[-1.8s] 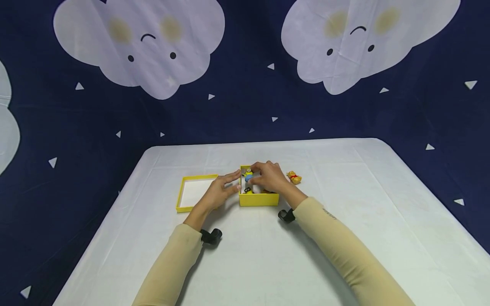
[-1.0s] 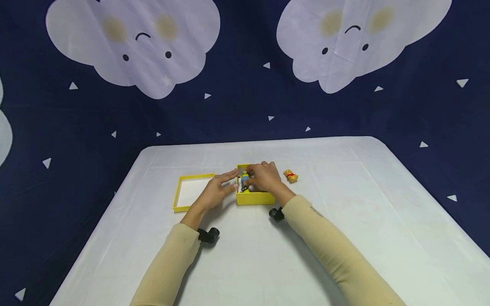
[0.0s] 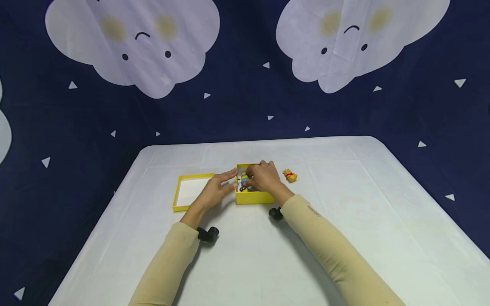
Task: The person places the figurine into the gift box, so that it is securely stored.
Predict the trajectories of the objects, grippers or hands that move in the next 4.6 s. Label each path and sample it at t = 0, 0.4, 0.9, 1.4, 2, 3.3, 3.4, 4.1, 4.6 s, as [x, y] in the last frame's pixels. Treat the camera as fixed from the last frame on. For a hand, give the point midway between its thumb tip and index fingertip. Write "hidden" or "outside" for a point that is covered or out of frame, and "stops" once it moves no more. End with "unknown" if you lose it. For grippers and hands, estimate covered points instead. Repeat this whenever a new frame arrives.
right hand: [245, 180] [246, 180] [248, 179] [249, 181] [248, 178] [259, 166] [261, 165] [279, 162] [288, 164]

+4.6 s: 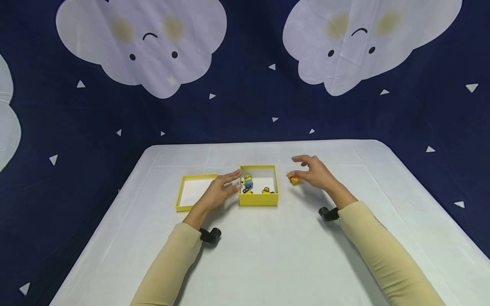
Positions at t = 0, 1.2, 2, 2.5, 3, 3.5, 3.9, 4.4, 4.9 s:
Winnie the Pooh figurine: [293, 178] [293, 178] [292, 177] [293, 178] [292, 178] [294, 177] [295, 175] [292, 173] [283, 171]
right hand: [293, 166] [299, 175] [291, 176] [294, 177] [293, 177] [295, 176] [295, 174] [292, 171] [283, 170]

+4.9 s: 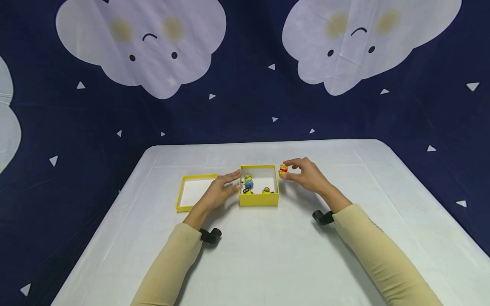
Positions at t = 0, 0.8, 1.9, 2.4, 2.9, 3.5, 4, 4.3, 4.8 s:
Winnie the Pooh figurine: [283, 171] [270, 172] [266, 178] [265, 180] [265, 181] [265, 181] [267, 182] stops
right hand: [283, 170] [270, 172] [265, 179] [264, 179] [263, 181] [263, 182] [264, 181] stops

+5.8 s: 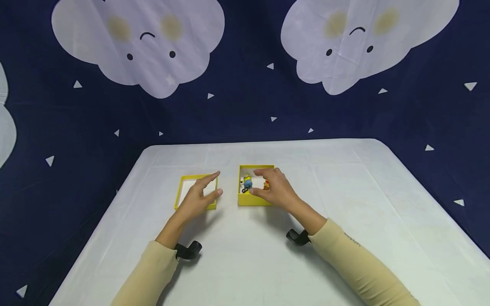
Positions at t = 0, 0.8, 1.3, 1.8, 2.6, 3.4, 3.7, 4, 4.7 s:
yellow gift box lid: [195, 191] [195, 191] [195, 191] [197, 192] [196, 193] [195, 189] [193, 184] [192, 177] [208, 162]
left hand: [222, 181] [194, 186] [184, 188] [181, 193] [181, 197] [179, 194] [175, 189] [174, 182] [189, 173]
right hand: [253, 182] [218, 185] [209, 187] [209, 192] [209, 198] [211, 193] [209, 188] [210, 181] [227, 169]

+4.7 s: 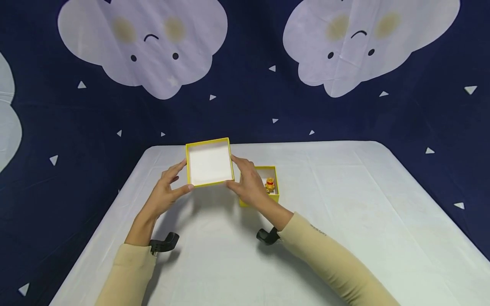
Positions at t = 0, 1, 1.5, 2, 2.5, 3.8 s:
yellow gift box lid: [210, 162] [240, 156] [250, 158] [261, 165] [260, 170] [259, 179]
left hand: [191, 173] [221, 169] [230, 167] [239, 169] [240, 173] [241, 184]
right hand: [229, 169] [260, 165] [270, 164] [281, 165] [279, 174] [278, 185]

